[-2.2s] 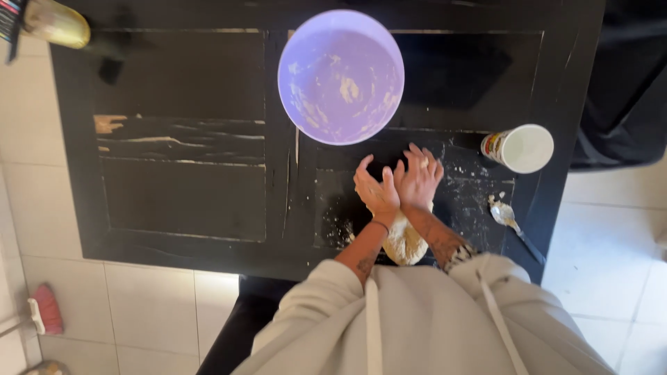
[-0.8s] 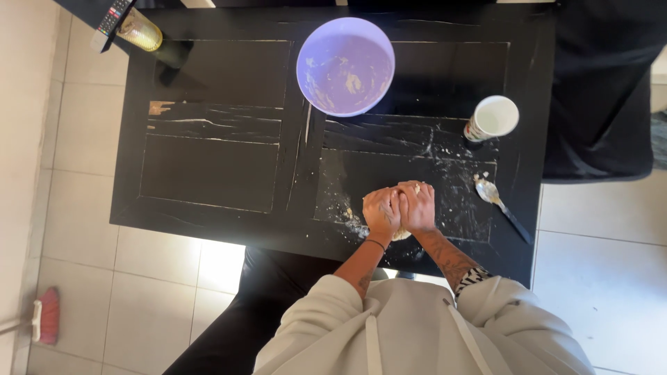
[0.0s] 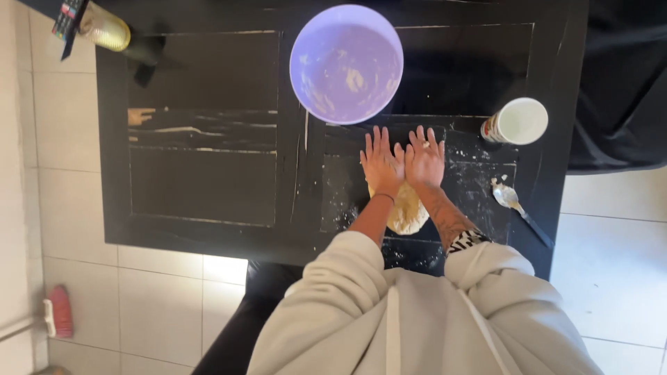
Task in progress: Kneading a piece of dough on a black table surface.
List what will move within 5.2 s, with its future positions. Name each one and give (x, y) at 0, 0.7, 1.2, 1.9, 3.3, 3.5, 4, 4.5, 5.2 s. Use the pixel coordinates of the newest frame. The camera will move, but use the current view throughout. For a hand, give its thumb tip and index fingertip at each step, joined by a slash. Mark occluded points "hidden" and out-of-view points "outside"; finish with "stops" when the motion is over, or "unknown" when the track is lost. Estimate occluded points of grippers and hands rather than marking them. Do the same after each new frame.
pale lump of dough: (402, 201) (406, 230) (405, 222) (402, 203) (378, 210) (378, 210) (378, 210) (406, 178) (400, 188)
left hand: (397, 145)/(384, 129) (402, 180)/(397, 185) (400, 182)/(400, 180) (400, 159)/(398, 156) (416, 204)/(411, 194) (417, 209)/(411, 199) (412, 209)/(408, 198) (396, 151)/(376, 131) (416, 185)/(407, 159)
right hand: (408, 147)/(412, 133) (408, 195)/(409, 198) (401, 194)/(405, 183) (411, 167)/(410, 161) (419, 205)/(423, 198) (421, 209)/(424, 202) (421, 206)/(426, 199) (416, 192)/(413, 192) (402, 190)/(408, 196)

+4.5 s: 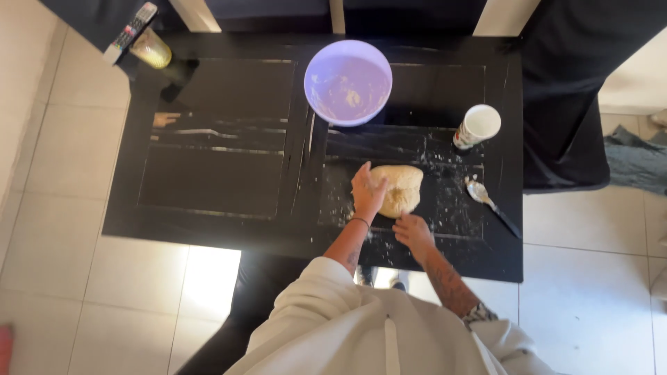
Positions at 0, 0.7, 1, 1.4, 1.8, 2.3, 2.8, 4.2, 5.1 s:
pale lump of dough: (396, 191) (391, 206) (392, 199) (397, 215) (404, 226) (400, 224) (409, 225) (405, 232) (392, 211)
left hand: (385, 178)/(368, 162) (404, 210)/(394, 188) (403, 201)/(386, 186) (398, 242)/(381, 237) (382, 231)/(372, 224) (389, 192)/(388, 191) (384, 202)/(381, 197) (383, 187)/(381, 185) (392, 212)/(386, 199)
right hand: (405, 216)/(401, 220) (392, 217)/(397, 226) (396, 210)/(410, 217) (408, 216)/(435, 190) (415, 226)/(432, 206) (419, 189)/(424, 193) (389, 215)/(399, 203) (386, 215)/(391, 218) (378, 226)/(382, 214)

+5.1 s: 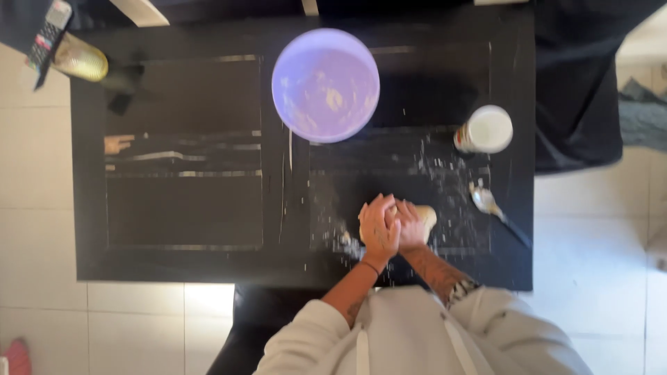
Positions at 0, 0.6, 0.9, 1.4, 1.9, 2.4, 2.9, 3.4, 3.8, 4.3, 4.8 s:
pale lump of dough: (400, 225) (403, 204) (403, 219) (413, 242) (401, 217) (400, 223) (404, 238) (392, 217) (394, 233) (392, 234) (387, 197)
left hand: (398, 217)/(390, 198) (385, 162)/(364, 146) (359, 183)/(365, 181) (343, 224)/(350, 215) (413, 226)/(399, 199) (350, 227)/(345, 226) (387, 212)/(389, 201) (377, 172)/(377, 175) (400, 166)/(398, 189) (388, 210)/(389, 204) (388, 154)/(371, 133)
right hand: (381, 220)/(384, 206) (373, 173)/(378, 150) (385, 198)/(385, 188) (367, 235)/(375, 218) (361, 227)/(356, 194) (361, 228)/(364, 203) (413, 217)/(419, 196) (403, 184)/(404, 180) (399, 196)/(394, 202) (389, 211)/(393, 205) (398, 160)/(405, 144)

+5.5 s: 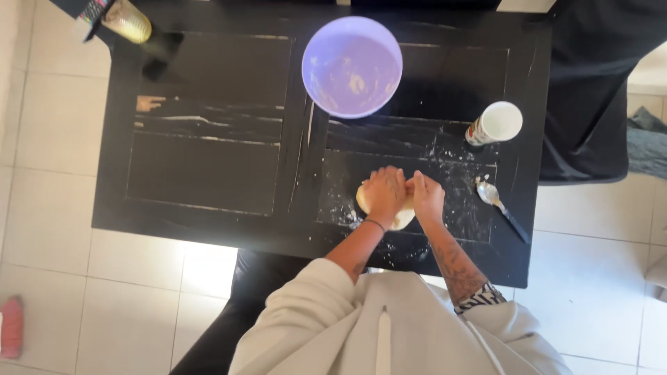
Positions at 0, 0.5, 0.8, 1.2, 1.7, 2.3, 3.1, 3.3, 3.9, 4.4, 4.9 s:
pale lump of dough: (387, 204) (387, 198) (383, 192) (388, 180) (379, 191) (383, 186) (383, 194) (387, 195) (399, 219) (391, 221) (397, 192)
left hand: (401, 172)/(395, 177) (412, 188)/(410, 173) (413, 179)/(410, 159) (414, 138)/(413, 133) (416, 196)/(409, 186) (426, 187)/(430, 164) (355, 168)/(354, 168) (361, 161)/(363, 171) (400, 190)/(400, 198) (396, 186)/(393, 175) (394, 144)/(372, 128)
right hand: (416, 176)/(407, 187) (429, 178)/(427, 177) (418, 189)/(428, 179) (410, 201)/(419, 178) (435, 203)/(430, 198) (442, 192)/(430, 189) (399, 210)/(413, 212) (399, 161)/(407, 149) (403, 192)/(405, 194) (402, 189)/(405, 182) (402, 144)/(413, 130)

